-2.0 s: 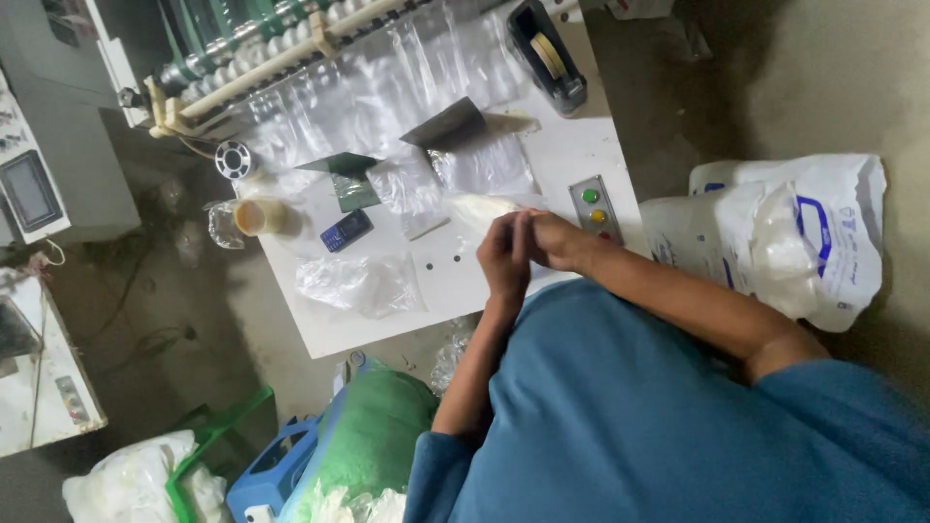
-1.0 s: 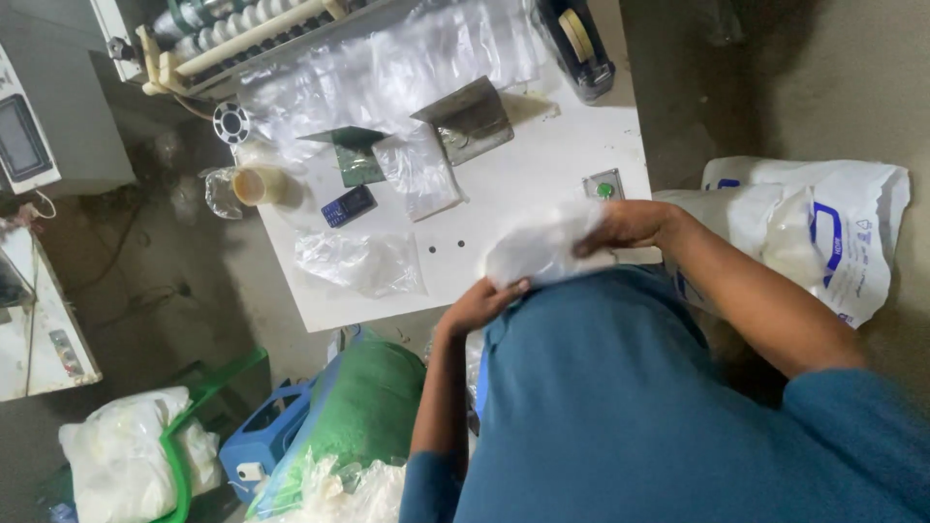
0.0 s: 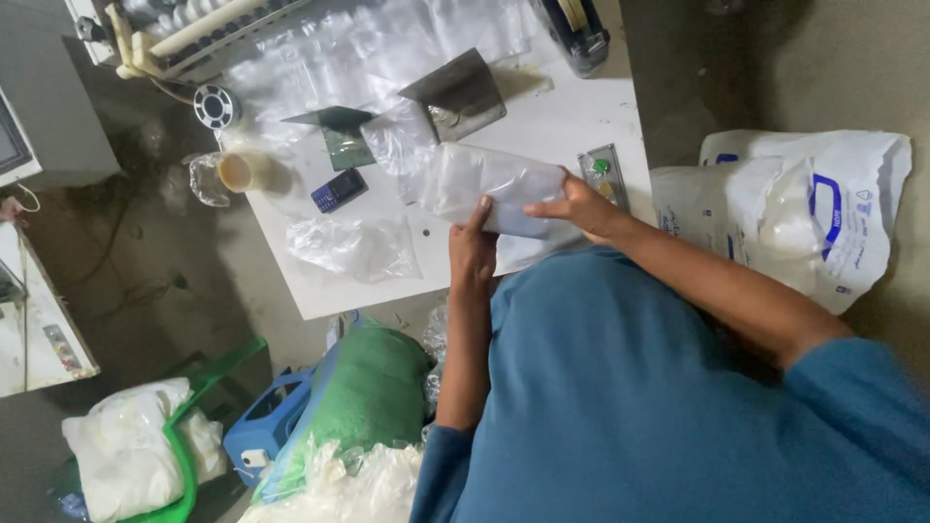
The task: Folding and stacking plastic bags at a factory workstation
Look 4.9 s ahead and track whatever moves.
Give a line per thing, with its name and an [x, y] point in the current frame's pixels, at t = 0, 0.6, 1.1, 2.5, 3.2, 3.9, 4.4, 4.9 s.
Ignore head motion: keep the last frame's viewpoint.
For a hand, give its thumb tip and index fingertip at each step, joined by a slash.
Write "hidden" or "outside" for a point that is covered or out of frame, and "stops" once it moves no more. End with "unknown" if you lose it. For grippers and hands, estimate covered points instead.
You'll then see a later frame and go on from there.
stack of clear plastic bags: [530, 247] [533, 192] [537, 204] [495, 246] [525, 204] [551, 200] [594, 217] [631, 196]
stack of clear plastic bags: [497, 189] [541, 128] [534, 188] [500, 211] [539, 167] [549, 167] [572, 190] [609, 173]
clear plastic wrapper: hidden hidden hidden [391, 246] [378, 226] [380, 223] [493, 203] [551, 181]
left hand: [488, 195]/[487, 200] [511, 239]/[514, 222] [524, 222]/[502, 192] [498, 237]/[489, 228] [394, 232]/[395, 233] [382, 213]/[389, 219] [507, 192]/[509, 197] [600, 172]/[600, 167]
right hand: [526, 214]/[525, 175] [559, 162]/[577, 149] [538, 200]/[525, 172] [539, 220]/[539, 187] [557, 180]/[575, 143] [570, 177]/[583, 144] [571, 202]/[573, 175] [620, 192]/[634, 164]

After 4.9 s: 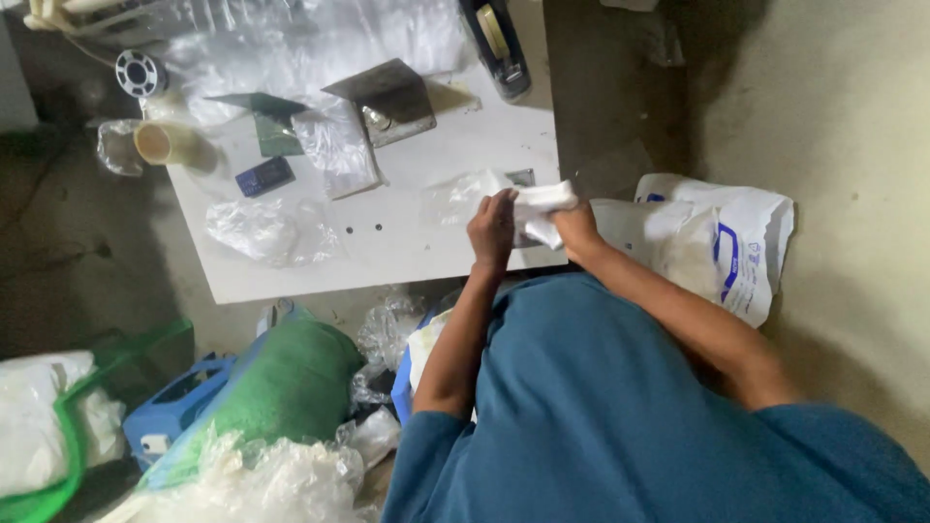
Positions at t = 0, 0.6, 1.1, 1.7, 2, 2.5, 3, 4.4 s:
stack of clear plastic bags: [520, 222] [459, 229] [461, 223] [467, 233] [469, 229] [465, 236] [404, 185] [461, 225]
stack of clear plastic bags: [516, 199] [451, 213] [457, 210] [467, 226] [469, 223] [465, 230] [408, 177] [460, 216]
clear plastic wrapper: [468, 199] [445, 224] [461, 216] [467, 237] [469, 234] [465, 239] [407, 182] [461, 221]
left hand: [512, 197]/[513, 192] [497, 207]/[495, 192] [465, 208]/[458, 176] [453, 208]/[446, 200] [453, 210]/[455, 200] [451, 218]/[440, 206] [402, 196]/[397, 202] [462, 229]/[447, 204]
right hand: [537, 218]/[554, 194] [501, 173]/[504, 169] [456, 206]/[448, 174] [455, 219]/[448, 175] [458, 222]/[448, 183] [464, 207]/[468, 199] [526, 50]/[540, 45] [461, 229]/[487, 231]

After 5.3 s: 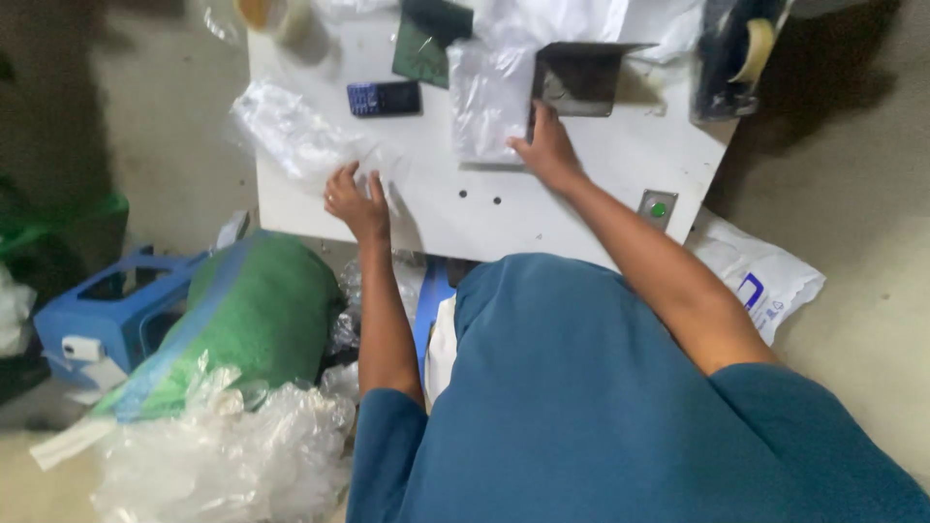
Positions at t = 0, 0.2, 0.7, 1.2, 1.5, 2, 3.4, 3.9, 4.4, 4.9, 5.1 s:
stack of clear plastic bags: hidden hidden hidden hidden hidden [625, 15] [844, 23] [718, 143] [647, 298] [632, 218] [630, 171]
stack of clear plastic bags: hidden hidden hidden hidden hidden outside outside [579, 173] [571, 157] stops
left hand: [373, 173]/[356, 165] [426, 172]/[423, 174] [541, 213]/[528, 212] [545, 245]/[534, 240] [552, 234]/[540, 229] [470, 162]/[481, 171] [402, 25]/[406, 51] [569, 154]/[528, 132] [644, 282]/[606, 279] [600, 212]/[581, 191] [608, 200]/[605, 195]
right hand: [507, 139]/[532, 99] [543, 183]/[556, 179] [586, 230]/[593, 252] [600, 232]/[602, 247] [608, 235]/[607, 250] [596, 232]/[598, 245] [805, 66]/[859, 30] [723, 198]/[763, 179] [666, 289]/[636, 277] [650, 217]/[651, 204] [624, 209]/[630, 194]

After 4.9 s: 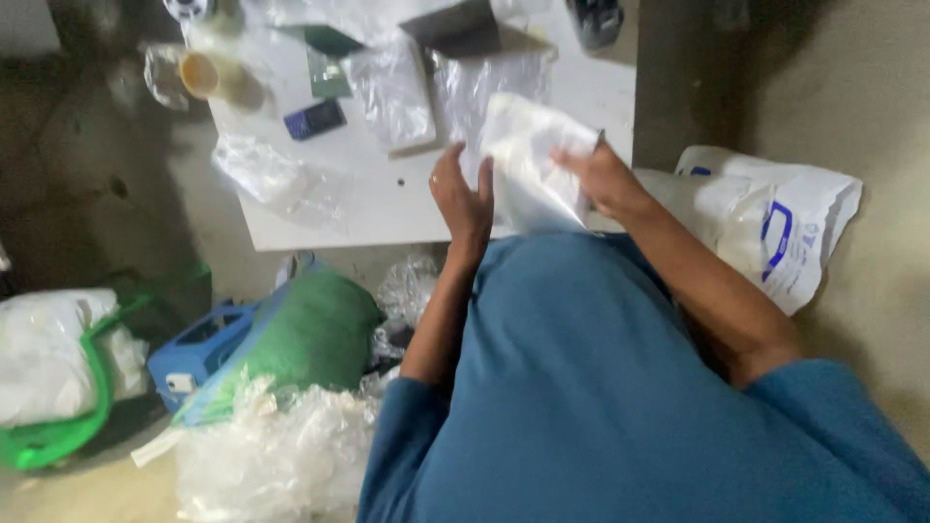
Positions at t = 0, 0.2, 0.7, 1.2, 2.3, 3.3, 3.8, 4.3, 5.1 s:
stack of clear plastic bags: [538, 160] [509, 113] [466, 138] [484, 147] [438, 178] [496, 157] [527, 199] stops
stack of clear plastic bags: [487, 102] [487, 102] [487, 102] [487, 102] [487, 102] [487, 102] [482, 117] [475, 169] [492, 147]
clear plastic wrapper: hidden hidden [253, 238] [321, 188] [378, 204] [490, 152] [529, 204] stops
left hand: [489, 159]/[463, 144] [491, 146]/[503, 144] [446, 232]/[442, 184] [347, 185]/[324, 194] [398, 160]/[406, 167] [563, 165]/[562, 162] [498, 138]/[457, 146] [508, 221]/[488, 246] [499, 180]/[453, 163]
right hand: [550, 154]/[554, 142] [511, 150]/[519, 136] [480, 174]/[477, 132] [473, 168]/[487, 143] [416, 194]/[431, 172] [540, 191]/[531, 186] [537, 133]/[570, 114] [575, 191]/[573, 181] [531, 155]/[549, 150]

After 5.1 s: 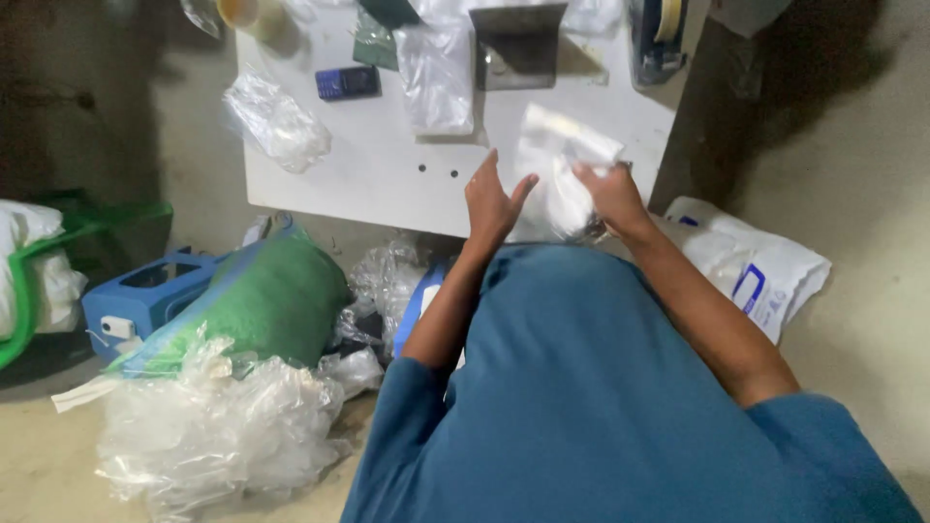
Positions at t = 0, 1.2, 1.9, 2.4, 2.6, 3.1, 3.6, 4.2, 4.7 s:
stack of clear plastic bags: [559, 203] [545, 170] [524, 190] [557, 181] [556, 174] [541, 166] [537, 167] [527, 166] [537, 167]
stack of clear plastic bags: [570, 148] [545, 155] [526, 157] [561, 153] [560, 147] [544, 139] [541, 141] [532, 138] [555, 142]
crumpled bunch of clear wrappers: [276, 121] [276, 121] [276, 121] [293, 104] [313, 124] [350, 119] [377, 127] stops
clear plastic wrapper: [559, 209] [548, 167] [517, 190] [537, 181] [535, 172] [520, 164] [516, 164] [509, 163] [526, 164]
clear plastic wrapper: hidden hidden hidden hidden hidden hidden [373, 172] [337, 182] [342, 162]
left hand: [536, 179]/[493, 150] [532, 189]/[527, 151] [501, 183]/[487, 158] [298, 128]/[300, 136] [267, 132]/[276, 140] [334, 164]/[332, 166] [397, 172]/[377, 171] [342, 179]/[338, 187] [339, 154]/[333, 162]
right hand: [572, 162]/[587, 162] [554, 171]/[566, 147] [527, 185]/[545, 160] [570, 165]/[582, 146] [563, 162]/[581, 140] [554, 151]/[571, 139] [554, 151]/[566, 145] [551, 152]/[564, 143] [564, 159]/[577, 147]

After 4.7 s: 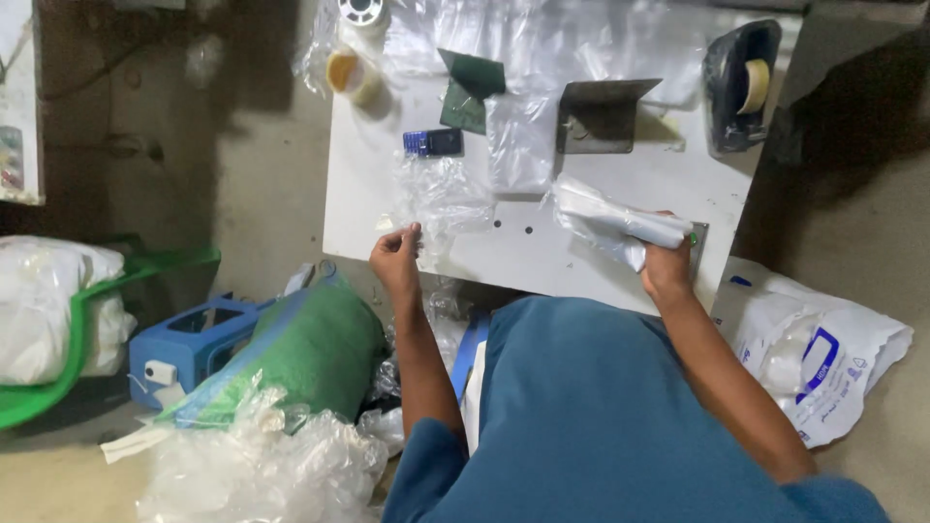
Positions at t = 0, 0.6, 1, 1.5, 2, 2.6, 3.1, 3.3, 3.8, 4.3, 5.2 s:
stack of clear plastic bags: [603, 237] [615, 268] [664, 251] [668, 248] [638, 238] [606, 250] [609, 260] [619, 273] [617, 279] [628, 225] [630, 224]
stack of clear plastic bags: [622, 214] [621, 242] [684, 223] [673, 235] [642, 226] [608, 238] [612, 252] [621, 268] [620, 273] [634, 217] [630, 219]
clear plastic wrapper: [596, 234] [609, 267] [658, 250] hidden hidden hidden hidden hidden hidden hidden hidden
clear plastic wrapper: [418, 232] [534, 243] [610, 244] [645, 217] [630, 229] [608, 241] [611, 255] [618, 276] [618, 278] [633, 220] [630, 221]
left hand: [417, 225]/[409, 232] [540, 232]/[542, 236] [616, 226]/[615, 234] [711, 244]/[706, 238] [670, 248]/[674, 222] [597, 238]/[600, 220] [594, 238]/[592, 223] [602, 243]/[608, 238] [609, 254]/[602, 243] [621, 224]/[612, 227] [652, 225]/[657, 226]
right hand: [631, 230]/[646, 218] [640, 251]/[644, 235] [694, 239]/[707, 221] [662, 261]/[669, 249] [652, 208]/[657, 201] [599, 287]/[605, 261] [603, 292]/[607, 263] [620, 250]/[627, 220] [627, 246]/[636, 237] [751, 125]/[767, 129] [677, 217]/[681, 237]

